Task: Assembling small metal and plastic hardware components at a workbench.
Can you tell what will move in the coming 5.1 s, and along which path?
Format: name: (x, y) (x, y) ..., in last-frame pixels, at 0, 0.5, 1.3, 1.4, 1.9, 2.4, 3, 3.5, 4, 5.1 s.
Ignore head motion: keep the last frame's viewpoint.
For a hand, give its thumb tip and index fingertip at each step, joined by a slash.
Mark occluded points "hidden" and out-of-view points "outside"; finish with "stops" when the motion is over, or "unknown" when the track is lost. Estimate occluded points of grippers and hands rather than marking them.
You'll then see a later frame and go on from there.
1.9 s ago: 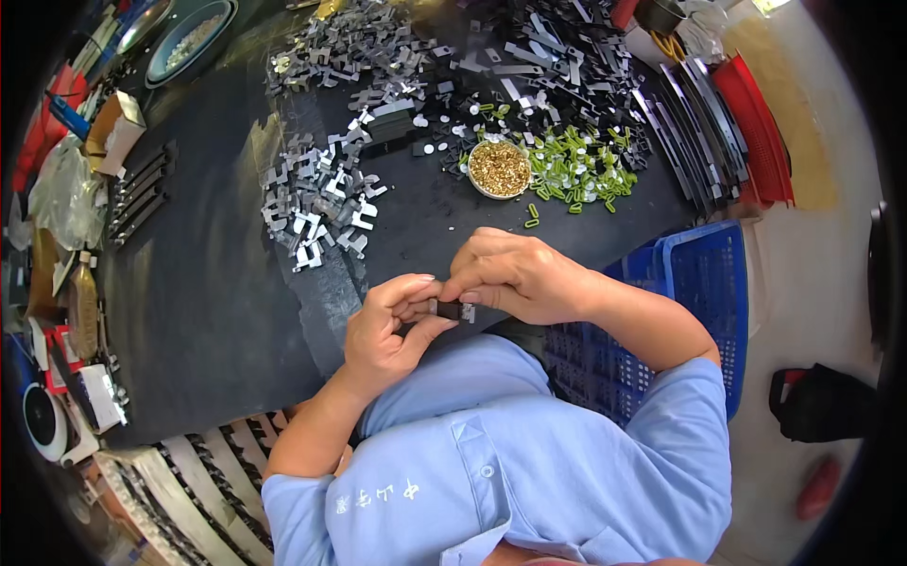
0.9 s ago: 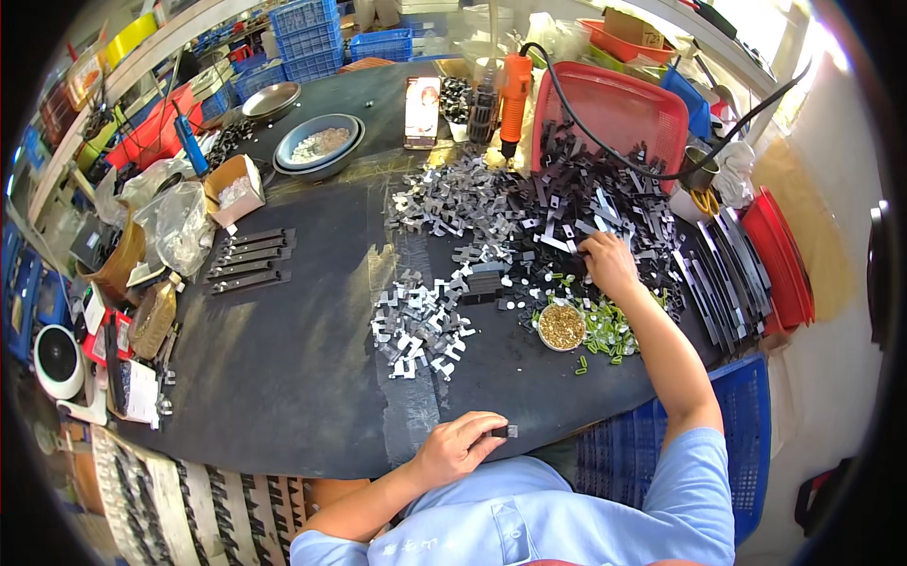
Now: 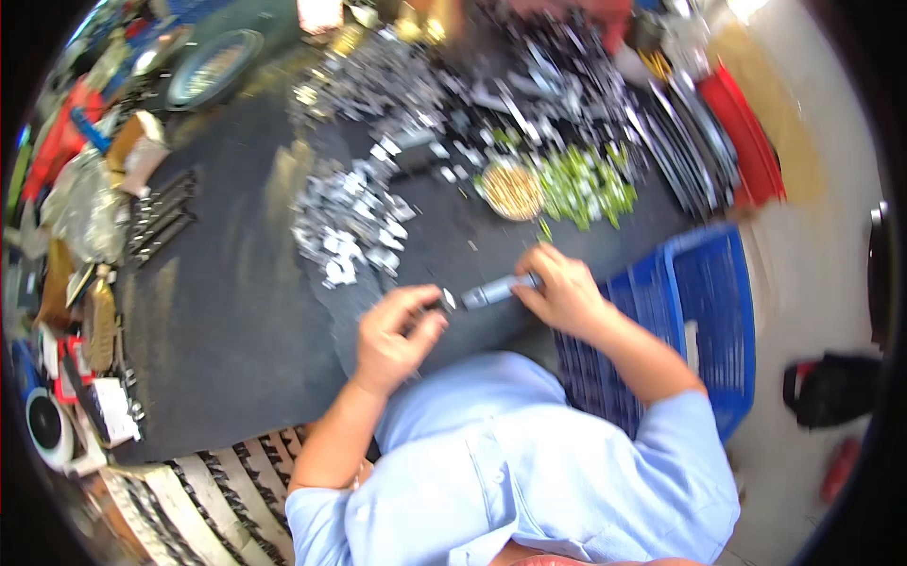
small black block with metal clip: (441, 301) (447, 318) (467, 318) (466, 313) (452, 291) (454, 295) (455, 289) (457, 287) (462, 295) (458, 346)
flat metal strip with hole: (503, 289) (505, 306) (517, 321) (512, 312) (515, 289) (555, 260) stops
left hand: (431, 318)/(430, 295) (445, 327)/(448, 305) (467, 324)/(470, 301) (466, 320)/(469, 298) (453, 303)/(453, 279) (454, 304)/(456, 278) (449, 301)/(453, 275) (449, 298)/(456, 272) (454, 306)/(459, 282) (457, 359)/(457, 349)
right hand: (520, 289)/(526, 274) (491, 316)/(487, 294) (498, 334)/(490, 301) (497, 331)/(486, 296) (513, 310)/(504, 285) (461, 287)/(458, 260) (465, 285)/(457, 260) (464, 283)/(453, 274) (471, 296)/(461, 287) (495, 269)/(489, 256)

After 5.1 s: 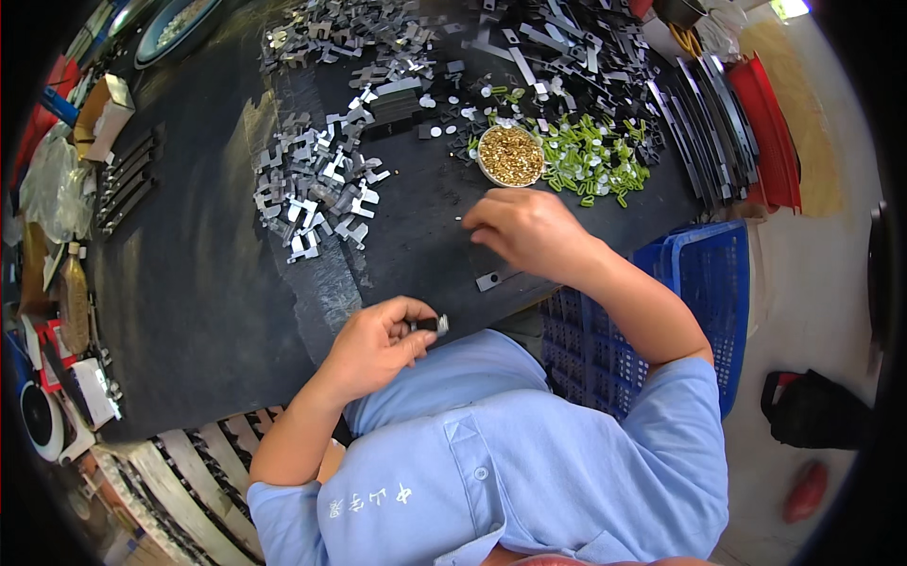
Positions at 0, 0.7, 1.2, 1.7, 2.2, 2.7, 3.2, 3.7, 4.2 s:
small black block with metal clip: (431, 325) (424, 283) (426, 284) (429, 277) (429, 279) (430, 319) (456, 306) (478, 295) (480, 300)
flat metal strip with hole: (510, 273) (510, 273) (510, 273) (481, 286) (460, 282) (492, 309) (539, 272) (527, 303) (528, 306)
green plastic oval ring: (542, 214) (542, 214) (542, 214) (542, 214) (542, 214) (542, 214) (537, 228) (504, 249) (502, 255)
left hand: (429, 341)/(430, 328) (428, 293)/(430, 269) (428, 294)/(434, 269) (429, 290)/(432, 264) (429, 288)/(433, 260) (435, 325)/(438, 309) (513, 277)/(520, 260) (480, 307)/(484, 289) (479, 311)/(483, 294)
right hand: (478, 240)/(473, 225) (452, 287)/(456, 281) (456, 291)/(455, 277) (483, 299)/(477, 270) (469, 301)/(451, 260) (537, 276)/(535, 255) (549, 223)/(538, 208) (587, 112)/(587, 104) (588, 105)/(590, 81)

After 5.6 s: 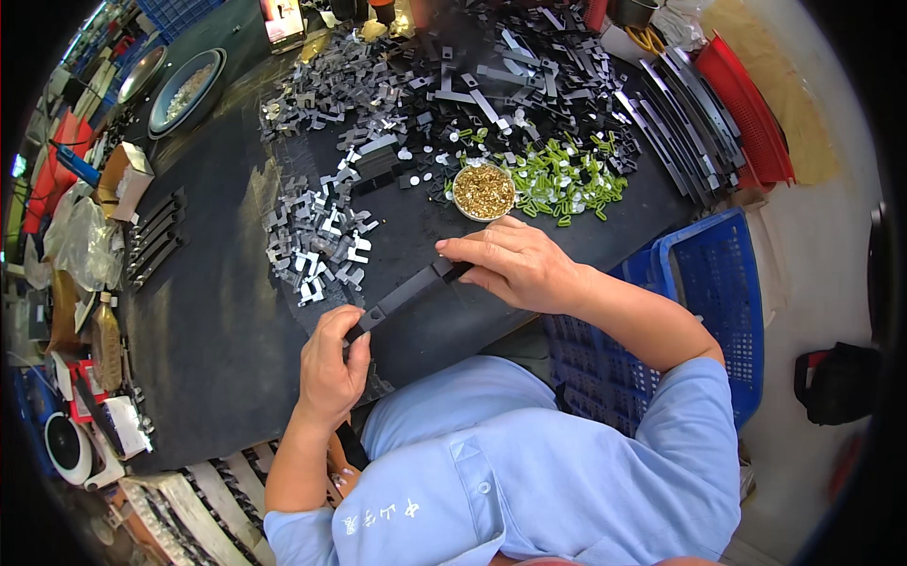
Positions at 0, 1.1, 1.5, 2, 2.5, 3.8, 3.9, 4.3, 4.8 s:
small black block with metal clip: (356, 331) (409, 318) (303, 332) (304, 358) (338, 369) (358, 335) (359, 336) (357, 335) (360, 342)
flat metal strip with hole: (405, 293) (470, 295) (369, 293) (368, 335) (382, 353) (384, 328) (385, 329) (382, 327) (388, 334)
long black slotted latch housing: hidden (703, 163) (523, 220) (468, 297) (498, 299) (474, 299) (475, 300) (471, 300) (476, 309)
small black plastic end piece: (456, 270) (524, 277) (429, 257) hidden hidden hidden hidden hidden hidden
small white plastic disc: hidden hidden hidden hidden hidden hidden hidden (574, 179) (537, 223)
left hand: (365, 334)/(354, 314) (416, 328)/(409, 307) (313, 333)/(305, 317) (319, 361)/(314, 346) (348, 373)/(343, 357) (370, 341)/(362, 325) (371, 343)/(364, 326) (369, 342)/(361, 324) (368, 348)/(365, 331)
right hand: (468, 282)/(443, 246) (667, 156)/(674, 160) (566, 231)/(558, 218) (516, 300)/(500, 282) (426, 352)/(386, 331) (576, 202)/(581, 197) (575, 192)/(581, 188) (569, 181)/(573, 174) (529, 247)/(527, 244)

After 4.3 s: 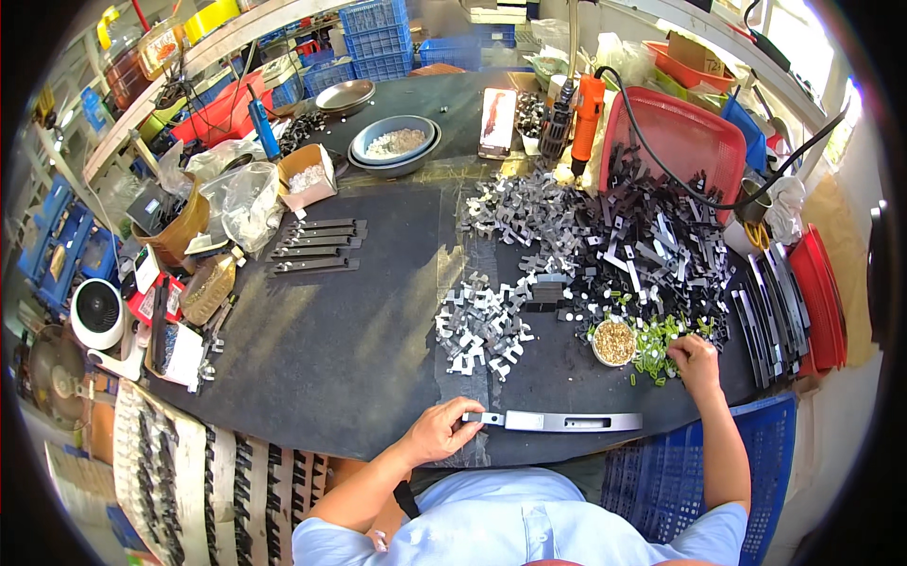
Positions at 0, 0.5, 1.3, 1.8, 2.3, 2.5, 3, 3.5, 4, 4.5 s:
small black block with metal clip: (472, 417) (472, 424) (460, 423) (464, 424) (444, 408) (455, 415) (470, 411) hidden hidden hidden
flat metal strip with hole: (496, 419) (498, 426) (481, 425) (492, 426) (468, 415) (476, 421) (485, 415) hidden hidden hidden
long black slotted latch housing: (574, 422) (574, 431) (557, 429) (566, 427) (546, 430) (556, 434) (559, 430) (544, 428) (571, 362) (629, 329)
small white plastic disc: (673, 351) (638, 379) (563, 427) (575, 425) hidden hidden hidden hidden hidden hidden
left hand: (479, 427)/(480, 410) (476, 430)/(481, 417) (466, 428)/(469, 416) (471, 430)/(475, 414) (451, 420)/(456, 402) (462, 428)/(468, 410) (480, 428)/(486, 410) (496, 427)/(498, 409) (542, 331)/(548, 308) (563, 309)/(560, 303)
right hand: (670, 352)/(674, 348) (627, 395)/(626, 393) (584, 437)/(577, 430) (606, 441)/(596, 409) (586, 454)/(571, 433) (595, 457)/(576, 440) (587, 450)/(585, 426) (571, 462)/(576, 443) (588, 403)/(594, 404) (600, 368)/(605, 347)

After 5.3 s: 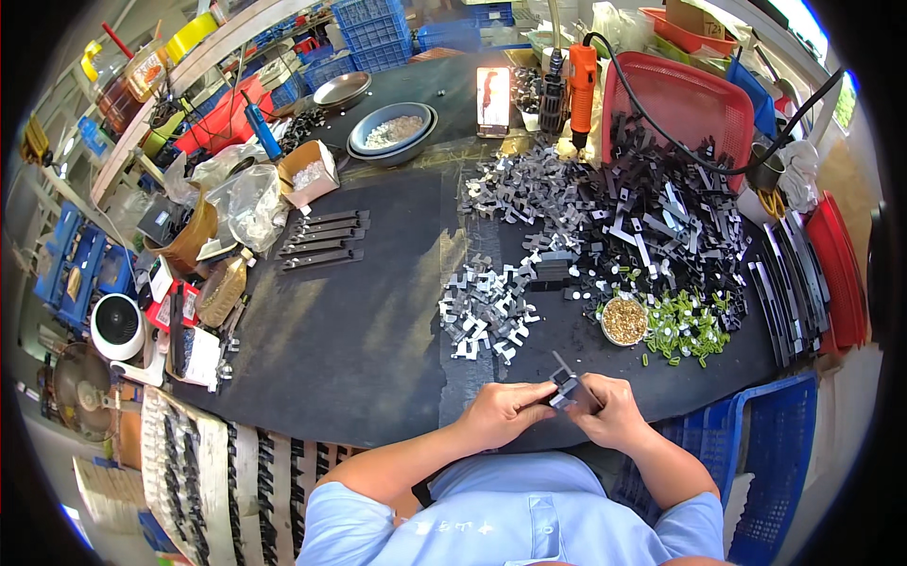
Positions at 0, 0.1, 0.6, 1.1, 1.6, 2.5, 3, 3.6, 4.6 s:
long black slotted latch housing: (570, 386) (590, 382) (611, 374) (630, 372) (636, 374) (634, 365) (629, 370) (614, 384) (570, 404)
black rectangular cover plate: (546, 398) (555, 404) (558, 400) (564, 400) (563, 403) (559, 404) (551, 408) (561, 422) (519, 406)
left hand: (546, 415)/(555, 385) (557, 426)/(568, 392) (557, 418)/(565, 385) (560, 418)/(569, 384) (557, 420)/(570, 385) (551, 418)/(559, 385) (545, 423)/(548, 389) (551, 434)/(557, 406) (498, 417)/(506, 395)
right hand: (567, 408)/(570, 396) (569, 410)/(571, 400) (569, 405)/(568, 398) (576, 406)/(572, 402) (574, 412)/(569, 406) (571, 413)/(569, 406) (565, 416)/(561, 410) (572, 419)/(571, 415) (591, 424)/(585, 386)

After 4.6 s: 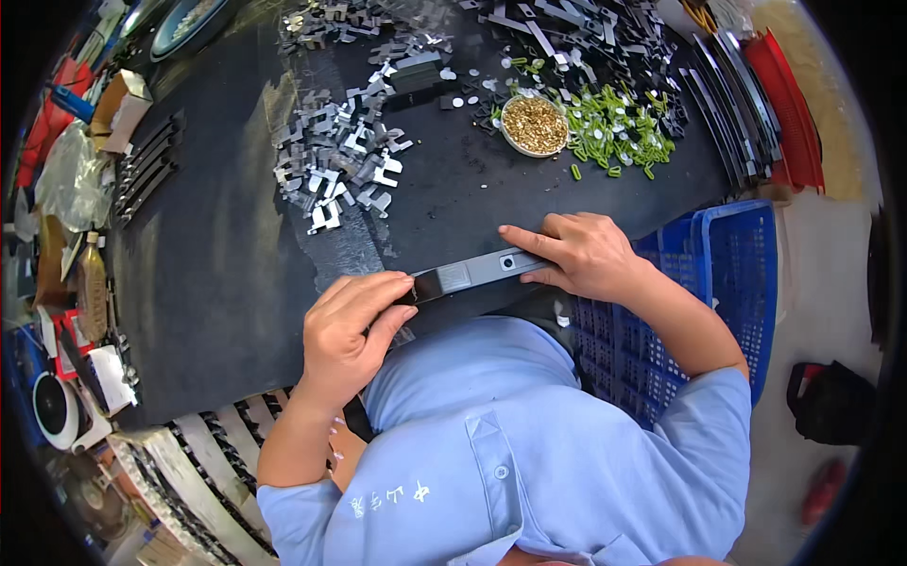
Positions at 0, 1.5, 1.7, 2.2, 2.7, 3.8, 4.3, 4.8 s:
long black slotted latch housing: (496, 266) (166, 211) (131, 208) stops
black rectangular cover plate: (425, 286) (147, 242) hidden hidden hidden hidden hidden hidden
left hand: (402, 309)/(402, 278) (156, 246)/(145, 238) (155, 223)/(138, 194) (160, 199)/(157, 166) (197, 106)/(189, 99) (180, 162)/(152, 158) (257, 265)/(227, 232) (202, 259)/(195, 254)
right hand: (530, 280)/(507, 233) (461, 307)/(432, 259) (457, 318)/(428, 273) (449, 326)/(428, 297) (447, 324)/(429, 297) (441, 320)/(426, 293) (445, 302)/(428, 278) (457, 290)/(435, 265)

